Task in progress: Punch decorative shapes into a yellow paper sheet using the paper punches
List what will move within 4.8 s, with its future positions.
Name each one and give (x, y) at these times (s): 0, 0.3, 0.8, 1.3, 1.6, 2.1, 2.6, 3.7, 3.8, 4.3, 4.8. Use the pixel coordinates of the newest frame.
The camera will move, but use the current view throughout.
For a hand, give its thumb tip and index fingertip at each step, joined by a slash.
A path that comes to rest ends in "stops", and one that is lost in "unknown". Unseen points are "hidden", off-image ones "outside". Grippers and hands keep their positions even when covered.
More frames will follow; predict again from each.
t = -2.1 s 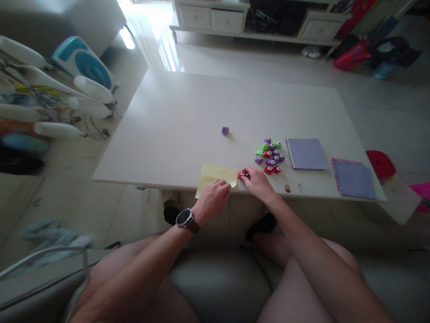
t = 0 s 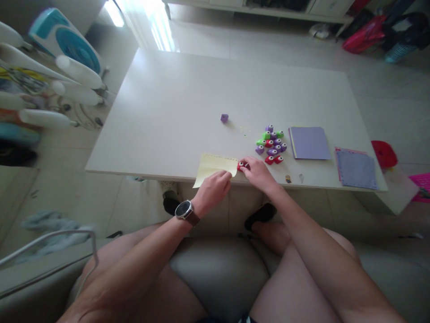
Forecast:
yellow paper sheet: (214, 170) (214, 172) (215, 172) (218, 177) stops
left hand: (228, 180)/(231, 183) (229, 183)/(231, 187) (236, 187)/(236, 187) (226, 181)/(232, 175) (227, 182)/(234, 174) (227, 181)/(233, 175) (226, 182)/(233, 176) (226, 181)/(233, 177) (226, 181)/(232, 177) (227, 177)/(237, 161) (227, 175)/(243, 163)

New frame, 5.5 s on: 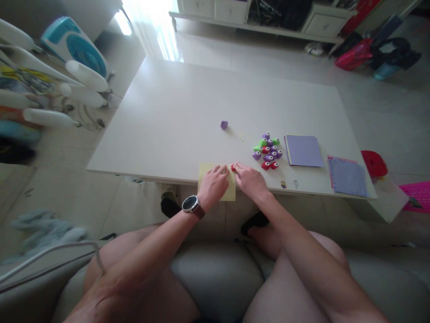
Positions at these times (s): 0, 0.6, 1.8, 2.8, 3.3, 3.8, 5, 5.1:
red paper punch: (234, 168) (236, 168) (235, 170) (238, 171) (238, 169) (244, 165) stops
left hand: (226, 179)/(231, 172) (226, 181)/(230, 171) (228, 181)/(232, 169) (230, 182)/(234, 169) (230, 181)/(233, 168) (230, 181)/(230, 167) (222, 180)/(222, 175) (222, 180)/(224, 175)
right hand: (238, 174)/(232, 166) (241, 169)/(237, 169) (240, 172)/(234, 170) (239, 174)/(235, 171) (239, 172)/(235, 169) (245, 168)/(241, 165) (243, 169)/(239, 166) (241, 170)/(237, 166)

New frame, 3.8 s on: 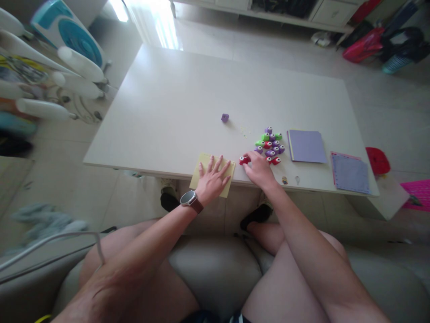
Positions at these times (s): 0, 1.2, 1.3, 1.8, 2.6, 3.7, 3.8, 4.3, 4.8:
yellow paper sheet: (213, 176) (210, 182) (210, 181) (217, 184) (221, 186) (225, 180) stops
left hand: (230, 176)/(231, 162) (221, 175)/(222, 171) (222, 175)/(224, 170) (232, 175)/(230, 177) (232, 180)/(226, 179) (233, 165)/(229, 165) stops
right hand: (246, 163)/(242, 160) (244, 165)/(239, 161) (242, 165)/(237, 161) (232, 163)/(232, 170) (230, 170)/(232, 170) (231, 165)/(232, 167) stops

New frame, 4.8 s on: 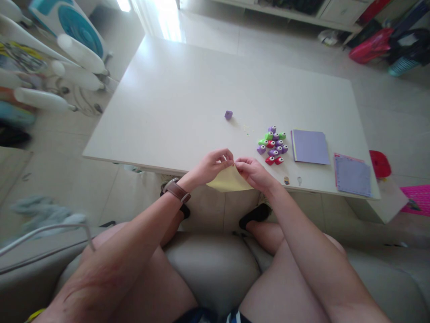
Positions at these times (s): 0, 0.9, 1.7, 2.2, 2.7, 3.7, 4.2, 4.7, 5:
yellow paper sheet: (228, 179) (231, 181) (232, 180) (233, 181) (233, 181) (204, 175) (201, 173) (202, 173) (204, 170)
left hand: (234, 162)/(231, 164) (235, 161)/(232, 163) (236, 163)/(234, 165) (237, 163)/(234, 165) (238, 162)/(233, 165) (213, 155)/(217, 146) (218, 170)/(219, 169) (223, 175)/(224, 171) (224, 176)/(226, 164)
right hand: (233, 165)/(235, 167) (235, 163)/(233, 166) (234, 166)/(234, 166) (235, 167)/(235, 167) (233, 169)/(232, 169) (237, 166)/(233, 169) (242, 164)/(238, 163) (243, 167)/(238, 154) (242, 168)/(236, 161)

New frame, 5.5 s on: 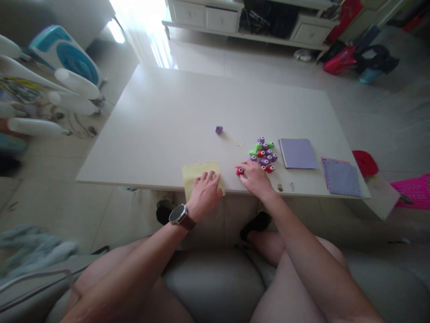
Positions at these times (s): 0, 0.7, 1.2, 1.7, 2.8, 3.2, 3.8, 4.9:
yellow paper sheet: (202, 182) (202, 182) (204, 179) (205, 179) (212, 189) (212, 190) (207, 194) (207, 190)
red paper punch: (240, 171) (250, 168) (252, 167) hidden hidden hidden (253, 167) (253, 167)
purple paper punch: (218, 130) (218, 130) (218, 130) (218, 130) (240, 170) (239, 171) (237, 174) (234, 179)
left hand: (219, 188)/(221, 178) (220, 189)/(221, 183) (220, 191)/(224, 180) (223, 191)/(225, 183) (212, 179)/(220, 176) (215, 177)/(214, 170) (214, 183)/(212, 176) (213, 185)/(212, 182)
right hand: (242, 173)/(235, 169) (254, 178)/(247, 173) (256, 171)/(252, 168) (227, 148)/(228, 141) (237, 172)/(238, 167) (241, 173)/(235, 170) (237, 177)/(233, 174) (233, 181)/(229, 179)

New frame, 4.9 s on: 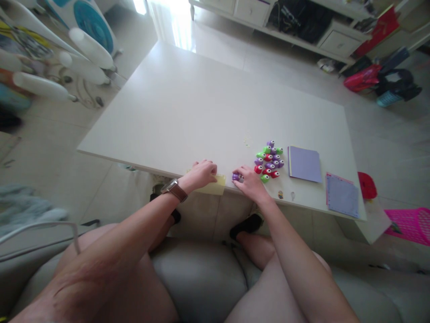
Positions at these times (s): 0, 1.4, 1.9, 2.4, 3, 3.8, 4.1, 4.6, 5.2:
yellow paper sheet: (208, 184) (213, 194) stops
left hand: (215, 180)/(213, 177) (225, 178)/(218, 181) stops
right hand: (235, 180)/(232, 177) (233, 172)/(236, 168) (233, 172)/(235, 168) (232, 173)/(234, 169) (227, 177)/(229, 172) stops

